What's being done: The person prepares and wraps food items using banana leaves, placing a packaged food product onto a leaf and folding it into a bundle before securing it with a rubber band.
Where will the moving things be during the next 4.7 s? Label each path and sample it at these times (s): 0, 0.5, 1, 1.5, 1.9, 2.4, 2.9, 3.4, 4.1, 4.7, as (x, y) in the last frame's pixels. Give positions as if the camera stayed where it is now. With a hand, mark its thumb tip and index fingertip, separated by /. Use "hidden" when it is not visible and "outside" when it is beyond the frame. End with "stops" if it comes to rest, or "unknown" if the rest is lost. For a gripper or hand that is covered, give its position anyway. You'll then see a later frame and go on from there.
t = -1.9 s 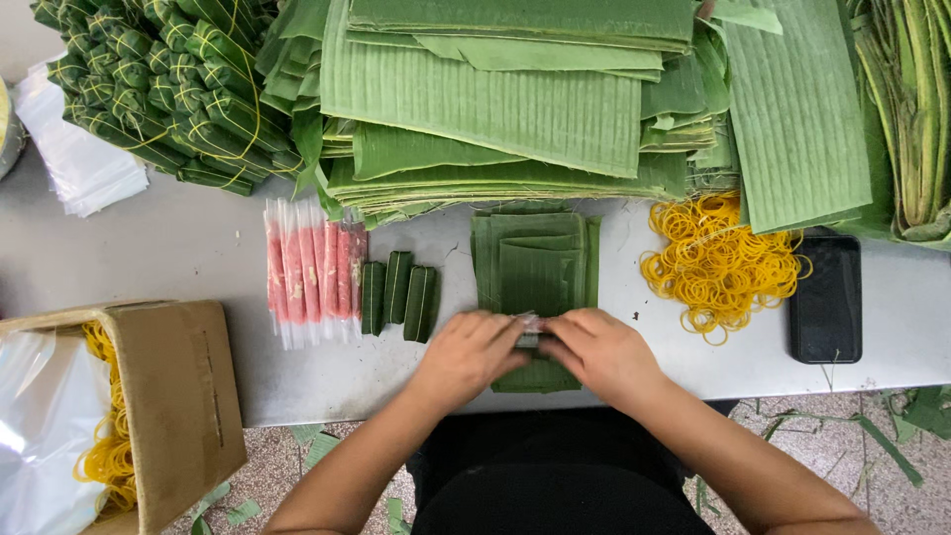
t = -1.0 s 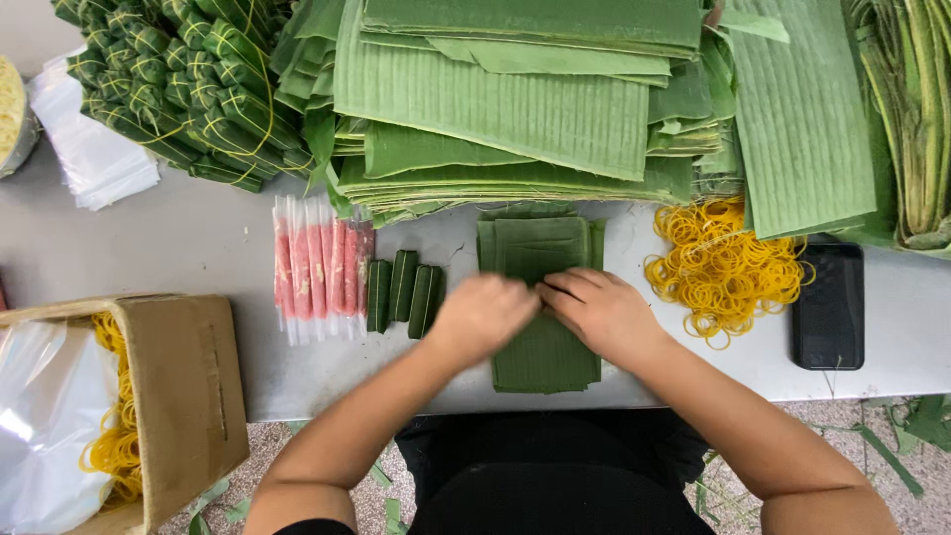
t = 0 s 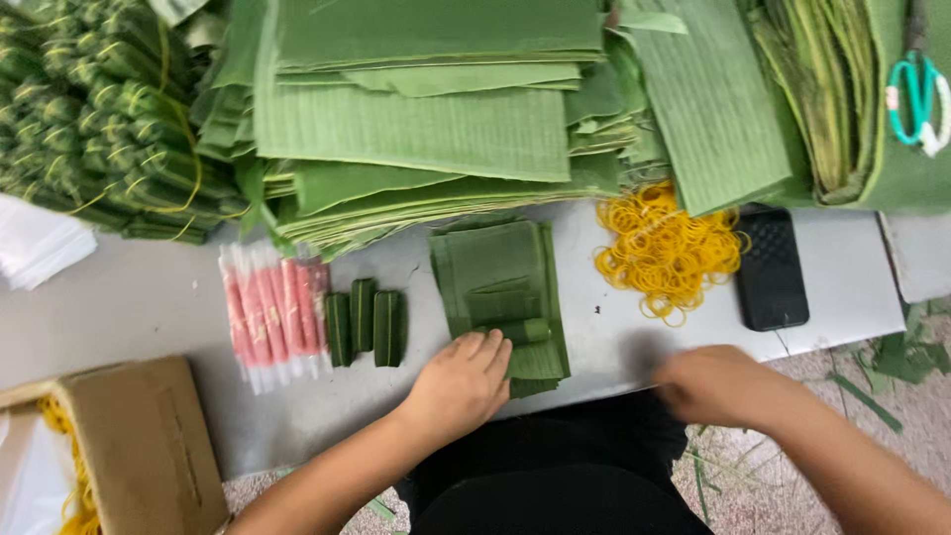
rolled banana leaf parcel: (513, 331) (516, 329) (511, 319) (513, 298) (500, 263) (508, 304) (497, 301) (515, 306) (520, 338) (532, 316)
left hand: (504, 384)/(506, 341) (503, 329)/(501, 317) (513, 351)/(509, 327) (513, 322)/(506, 301) (497, 285)/(490, 247) (518, 311)/(520, 277) (508, 298)/(504, 275) (515, 364)/(505, 258) (494, 317)/(546, 321) (530, 354)/(542, 275)
right hand: (682, 410)/(669, 388) (713, 296)/(736, 287) (527, 348)/(521, 320) (526, 318)/(521, 293) (515, 282)/(508, 247) (526, 295)/(504, 264) (516, 350)/(491, 300) (525, 353)/(508, 284) (506, 326)/(503, 303) (557, 285)/(544, 278)

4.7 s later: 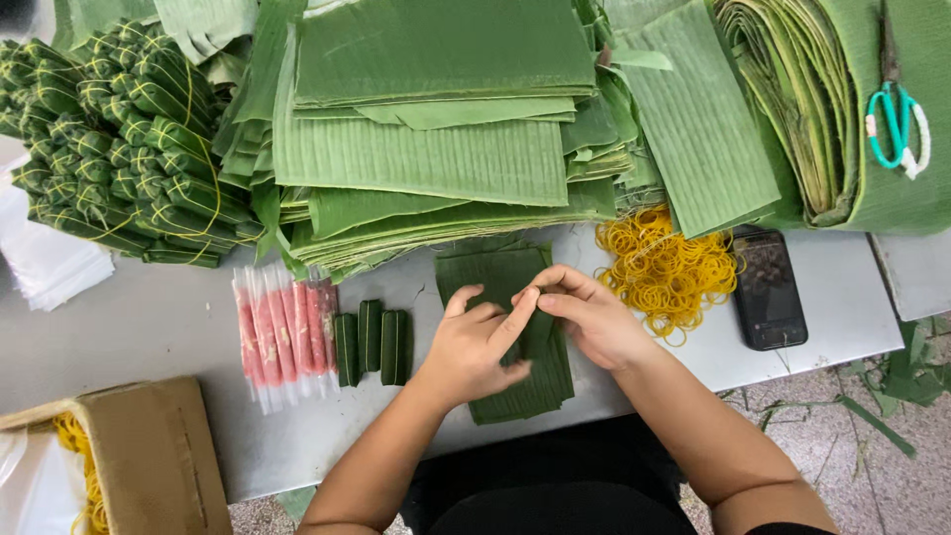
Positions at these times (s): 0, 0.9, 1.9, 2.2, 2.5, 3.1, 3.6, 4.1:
rolled banana leaf parcel: (526, 330) (532, 335) (477, 299) (500, 351) (501, 314) (484, 405) (344, 348) (341, 357)
dark green banana leaf sheet: (443, 52) (443, 52) (443, 52) (443, 52) (443, 52) (443, 52) (422, 42) (503, 43)
yellow rubber band: hidden hidden (489, 338) (510, 336) (499, 312) (481, 401) hidden hidden
left hand: (525, 367)/(534, 290) (538, 388)/(519, 287) (471, 324)/(480, 269) (531, 368)/(463, 314) (524, 359)/(475, 267) (479, 475)/(489, 348) (366, 405)/(356, 347) (440, 372)/(438, 317)
right hand: (549, 300)/(537, 293) (632, 261)/(633, 253) (504, 376)/(508, 357) (575, 311)/(522, 298) (535, 343)/(493, 311) (517, 364)/(512, 371) (465, 109)/(478, 27) (592, 29)/(567, 11)

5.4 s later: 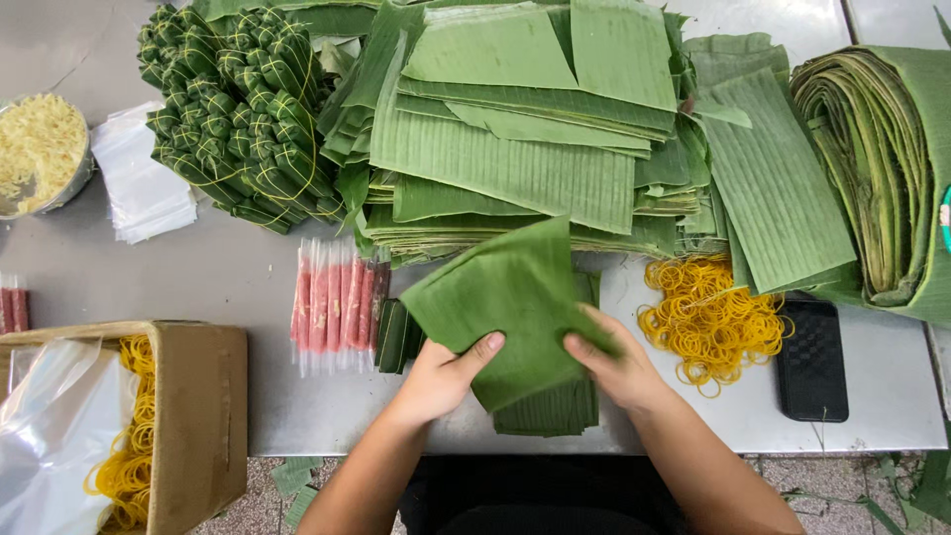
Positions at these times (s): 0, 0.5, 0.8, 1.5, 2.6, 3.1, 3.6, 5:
dark green banana leaf sheet: (505, 309) (534, 358) (521, 383) stops
pale green banana leaf piece: (621, 52) (621, 52) (621, 52) (531, 51) (591, 354) (553, 343) (531, 383) (533, 314)
left hand: (495, 336)/(505, 315) (525, 354)/(498, 305) (495, 361)/(510, 313) (452, 329)/(460, 294) (433, 280)/(439, 260) (539, 376)/(548, 340) (498, 334)/(523, 336) (298, 289)/(283, 292)
right hand: (567, 338)/(556, 313) (883, 436)/(862, 451) (505, 423)/(492, 377) (594, 55)/(602, 26) (597, 425)/(559, 377) (544, 366)/(546, 322) (539, 441)/(516, 398) (524, 386)/(509, 356)

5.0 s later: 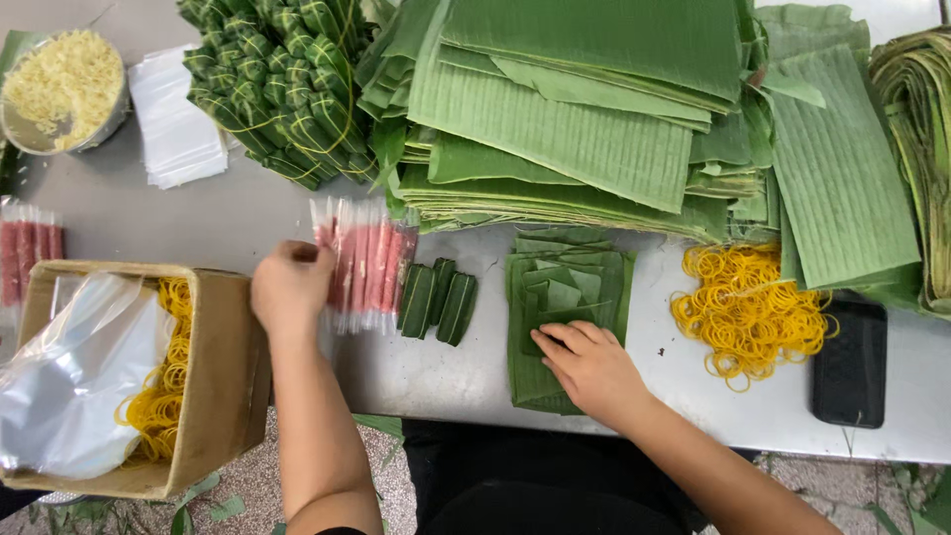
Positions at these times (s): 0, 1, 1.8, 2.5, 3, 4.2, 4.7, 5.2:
rolled banana leaf parcel: hidden hidden (556, 293) (547, 341) (555, 344) (556, 315) (556, 276) (553, 319)
pink sausage in plastic sleeve: (322, 253) (554, 330) hidden hidden hidden hidden hidden hidden
left hand: (327, 247)/(312, 248) (534, 339)/(536, 325) (547, 304)/(545, 287) (540, 395)/(538, 376) (544, 333)/(544, 327) (547, 329)/(547, 308) (547, 291)/(548, 262) (559, 338)/(571, 301)
right hand: (548, 365)/(535, 334) (570, 342)/(575, 328) (573, 309)/(572, 287) (568, 381)/(558, 332) (574, 367)/(561, 332) (566, 332)/(563, 304) (570, 293)/(566, 255) (582, 340)/(593, 277)

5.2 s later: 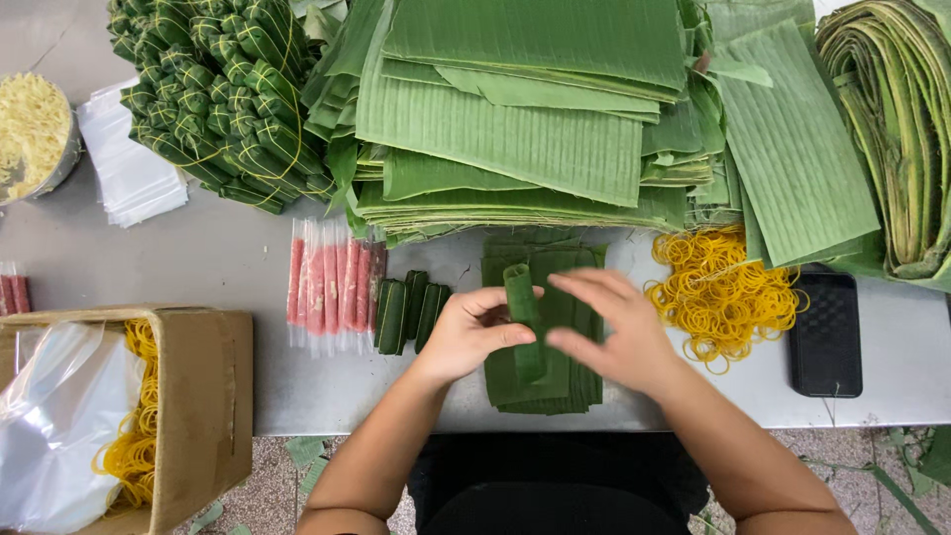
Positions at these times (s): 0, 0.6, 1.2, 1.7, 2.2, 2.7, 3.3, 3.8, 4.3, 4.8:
rolled banana leaf parcel: (523, 321) (547, 335) (554, 358) (567, 351) (581, 369) (583, 362) (552, 338) (548, 309) (475, 318) (532, 341)
yellow rubber band: hidden hidden hidden hidden hidden hidden (570, 322) (536, 313) (533, 358) (525, 347)
left hand: (530, 339)/(539, 300) (538, 380)/(525, 278) (526, 348)/(567, 313) (563, 404)/(561, 307) (570, 411)/(587, 322) (579, 412)/(579, 311) (547, 399)/(569, 289) (537, 360)/(546, 262) (517, 352)/(441, 272) (560, 383)/(514, 289)
right hand: (551, 339)/(554, 276) (547, 375)/(535, 301) (544, 354)/(537, 343) (593, 328)/(587, 293) (592, 331)/(573, 325) (718, 248)/(725, 241) (581, 335)/(581, 329) (557, 371)/(564, 371) (624, 413)/(595, 393) (559, 388)/(531, 349)

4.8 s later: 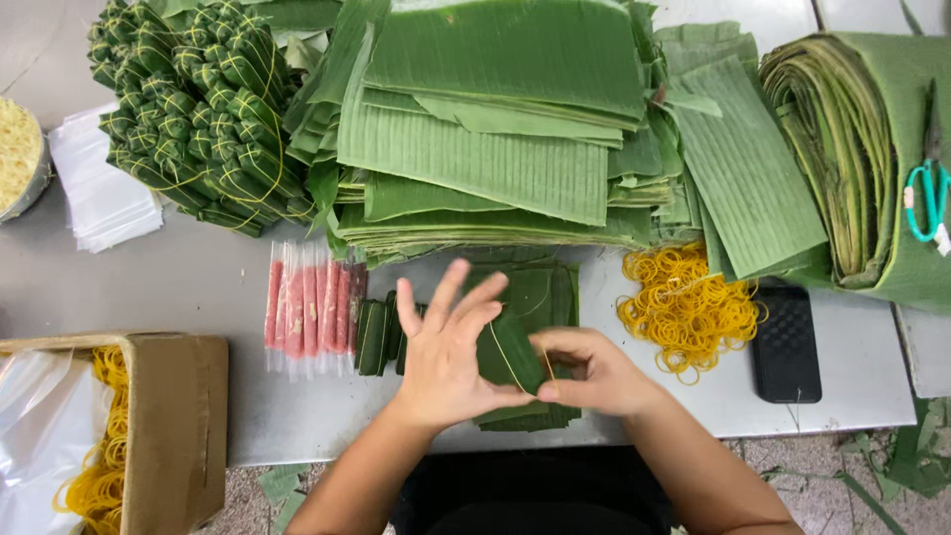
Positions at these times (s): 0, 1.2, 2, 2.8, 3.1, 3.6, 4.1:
rolled banana leaf parcel: (516, 351) (383, 333) (359, 341) stops
broad green banana leaf sheet: (505, 56) (501, 44) (538, 90) (544, 213) (489, 244) (649, 229) (498, 293)
left hand: (542, 392)/(497, 301) (428, 378)/(416, 329) (484, 379)/(488, 312) (373, 266)/(398, 260) (475, 310)/(480, 287) (382, 266)/(407, 251) (474, 300)/(485, 275)
right hand: (542, 397)/(514, 361) (580, 111)/(585, 89) (642, 178)/(622, 169) (586, 316)/(572, 336) (489, 349)/(480, 320) (593, 342)/(556, 343) (544, 317)/(528, 301)

